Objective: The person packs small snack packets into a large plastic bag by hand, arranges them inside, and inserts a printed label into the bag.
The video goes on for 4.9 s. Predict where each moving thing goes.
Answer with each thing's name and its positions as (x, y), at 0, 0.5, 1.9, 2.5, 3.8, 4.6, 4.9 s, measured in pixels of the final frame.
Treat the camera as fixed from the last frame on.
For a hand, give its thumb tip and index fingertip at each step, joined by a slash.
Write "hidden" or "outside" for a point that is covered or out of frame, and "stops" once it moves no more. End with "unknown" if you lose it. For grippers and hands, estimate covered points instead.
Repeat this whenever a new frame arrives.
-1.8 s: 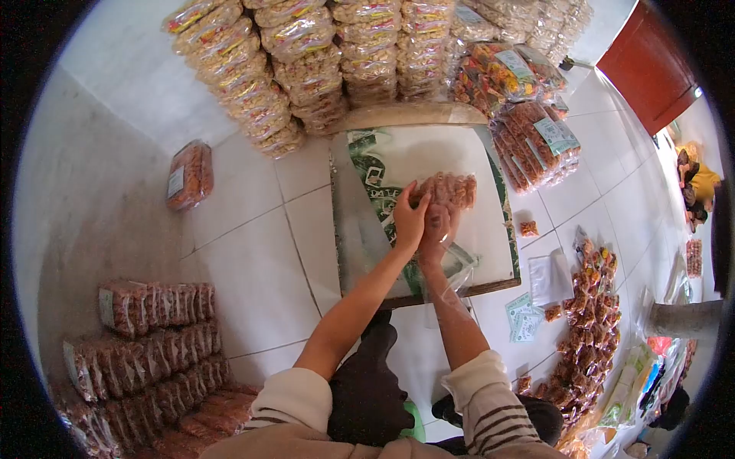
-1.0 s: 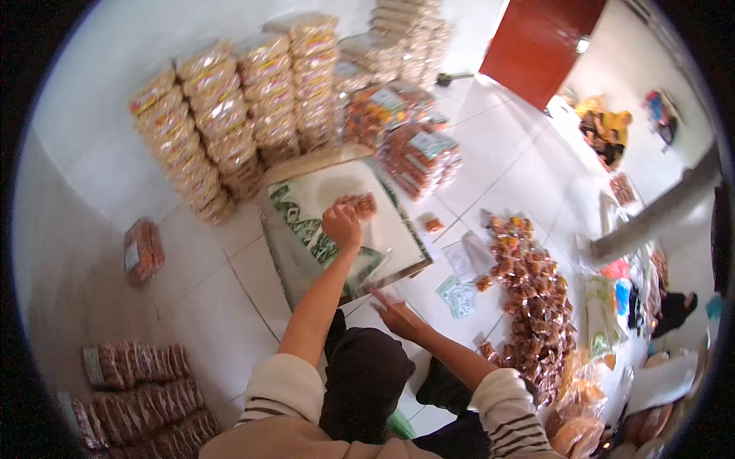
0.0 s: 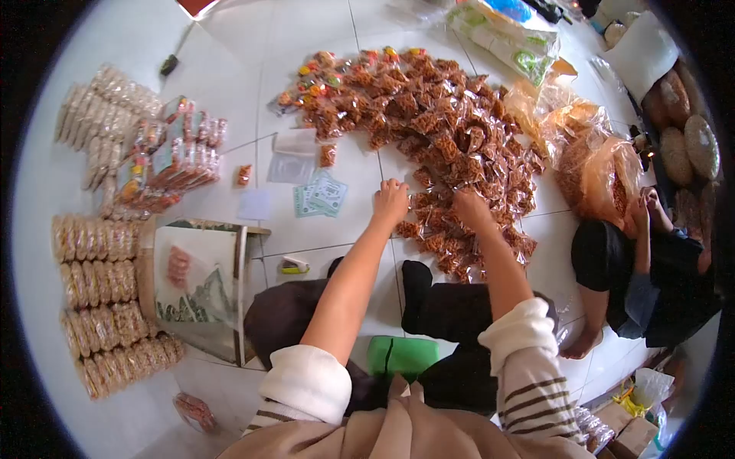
bunch of brown snack packets: hidden (408, 188) (191, 224) (183, 308) (203, 310) (189, 286) hidden
left hand: (406, 201)/(406, 186) (408, 189)/(393, 179) (155, 258)/(179, 214) (168, 321)/(166, 303) (177, 314)/(173, 307) (183, 292)/(176, 284) (182, 290)/(179, 283)
right hand: (459, 206)/(456, 200) (424, 196)/(420, 179) (205, 242)/(183, 183) (190, 320)/(175, 300) (204, 316)/(197, 297) (185, 290)/(189, 279) (212, 315)/(195, 302)

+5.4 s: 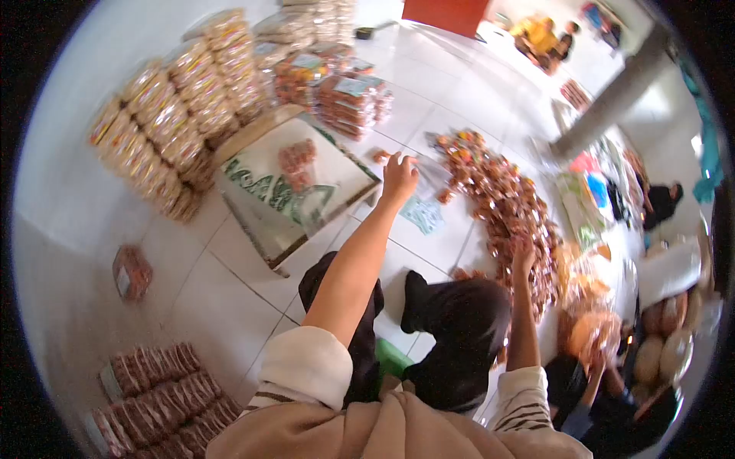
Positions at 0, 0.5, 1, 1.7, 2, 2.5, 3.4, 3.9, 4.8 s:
large clear plastic bag: (302, 172) (302, 172) (302, 172) (302, 172) (302, 172) (302, 172) (302, 172) (302, 171) (322, 178)
bunch of brown snack packets: hidden (480, 276) (478, 271) (497, 208) (465, 179) (332, 203) (343, 236) (348, 218) (337, 191)
left hand: (415, 169)/(413, 159) (470, 264)/(475, 256) (464, 279)/(471, 264) (491, 211)/(492, 196) (457, 185)/(446, 157) (298, 188)/(317, 190) (325, 216)/(331, 199) (338, 206)/(339, 188) (316, 186)/(309, 182)
right hand: (513, 237)/(512, 231) (503, 296)/(504, 291) (486, 280)/(491, 266) (501, 214)/(505, 204) (467, 185)/(481, 164) (333, 215)/(338, 183) (345, 248)/(350, 230) (341, 223)/(352, 209) (338, 198)/(349, 186)

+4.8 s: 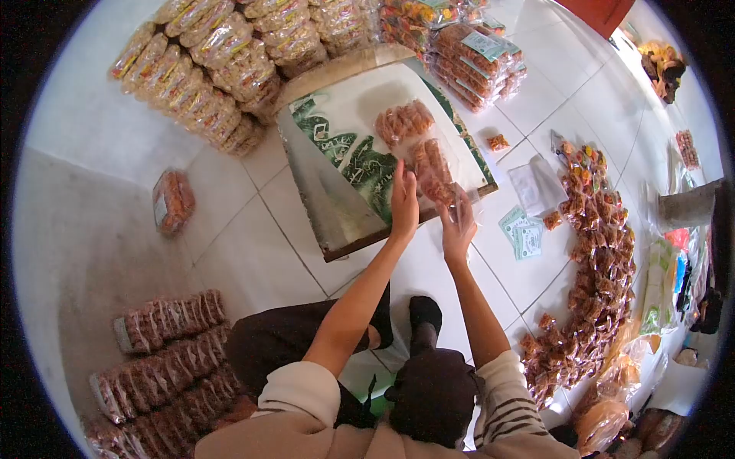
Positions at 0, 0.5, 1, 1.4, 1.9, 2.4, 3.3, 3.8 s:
large clear plastic bag: (423, 155) (424, 154) (420, 151) (413, 151) stops
bunch of brown snack packets: (441, 190) (446, 193) (430, 170) (422, 164) (416, 161) hidden hidden hidden
left hand: (416, 176)/(405, 161) (407, 162)/(404, 148) (423, 179)/(405, 160) (405, 192)/(402, 197) (400, 196)/(397, 199) (404, 199)/(394, 185) (538, 320)/(540, 304) (558, 310)/(554, 303)
right hand: (441, 202)/(459, 186) (443, 204)/(455, 188) (422, 182)/(433, 168) (408, 182)/(423, 166) (404, 175)/(407, 168) (456, 277)/(448, 268) (542, 341)/(553, 331) (552, 323)/(564, 317)

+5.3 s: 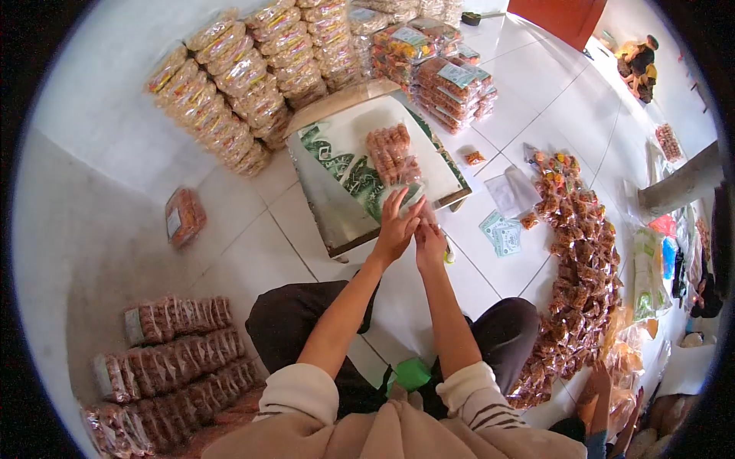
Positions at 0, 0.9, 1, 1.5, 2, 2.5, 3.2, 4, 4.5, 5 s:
bunch of brown snack packets: (426, 218) (414, 168) (415, 171) (433, 181) (435, 178) (429, 178) (429, 177) (417, 160) hidden hidden
left hand: (419, 218)/(423, 198) (408, 160)/(413, 147) (411, 159)/(417, 153) (415, 162)/(418, 159) (430, 165)/(432, 160) (432, 166)/(427, 165) (436, 167)/(433, 165) (415, 154)/(422, 142) (393, 167)/(377, 163) (394, 168)/(379, 158)
right hand: (425, 220)/(425, 211) (413, 175)/(420, 165) (414, 180)/(419, 166) (433, 193)/(441, 182) (432, 177)/(434, 176) (426, 180)/(431, 170) (431, 176)/(433, 171) (415, 171)/(417, 154) (401, 187)/(400, 176) (417, 216)/(402, 202)

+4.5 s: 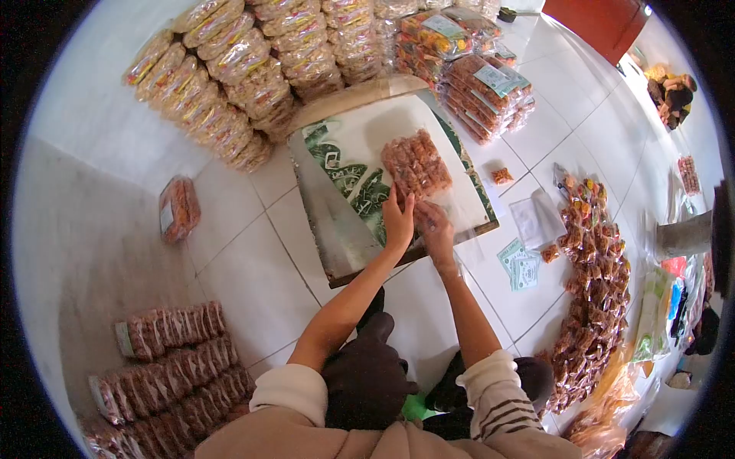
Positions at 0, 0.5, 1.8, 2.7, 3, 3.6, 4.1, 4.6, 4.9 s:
bunch of brown snack packets: hidden hidden (554, 348) (604, 320) (599, 285) (482, 258) (521, 280) (477, 294) (465, 290)
left hand: (413, 192)/(394, 181) (414, 189)/(396, 173) (539, 355)/(556, 339) (597, 327)/(599, 312) (589, 289)/(591, 266) (476, 262)/(481, 232) (449, 281)/(435, 236) (448, 273)/(454, 247) (457, 268)/(462, 246)
right hand: (420, 216)/(420, 203) (435, 255)/(420, 237) (559, 347)/(571, 343) (608, 335)/(604, 322) (606, 304)/(601, 288) (492, 263)/(486, 235) (514, 282)/(530, 276) (472, 297)/(486, 290) (455, 295)/(477, 284)

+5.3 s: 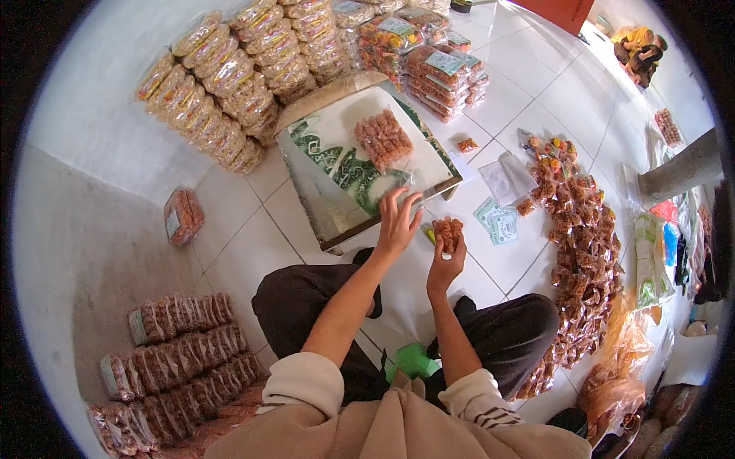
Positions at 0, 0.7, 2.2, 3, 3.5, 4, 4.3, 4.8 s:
bunch of brown snack packets: (448, 232) (426, 216) (385, 172) (384, 176) hidden hidden hidden hidden
bunch of brown snack packets: hidden hidden hidden hidden hidden (568, 316) (558, 315) (572, 299)
left hand: (420, 210)/(421, 195) (420, 207)/(414, 205) (376, 177)/(365, 164) (379, 176)/(373, 160) (415, 162)/(407, 150) (579, 278)/(582, 269) (553, 312)/(553, 299) (567, 295)/(566, 284)
right hand: (438, 238)/(457, 228) (415, 221)/(427, 199) (381, 186)/(382, 163) (381, 187)/(381, 164) (498, 241)/(497, 224) (582, 330)/(583, 327) (557, 325)/(573, 321) (574, 310)/(585, 305)

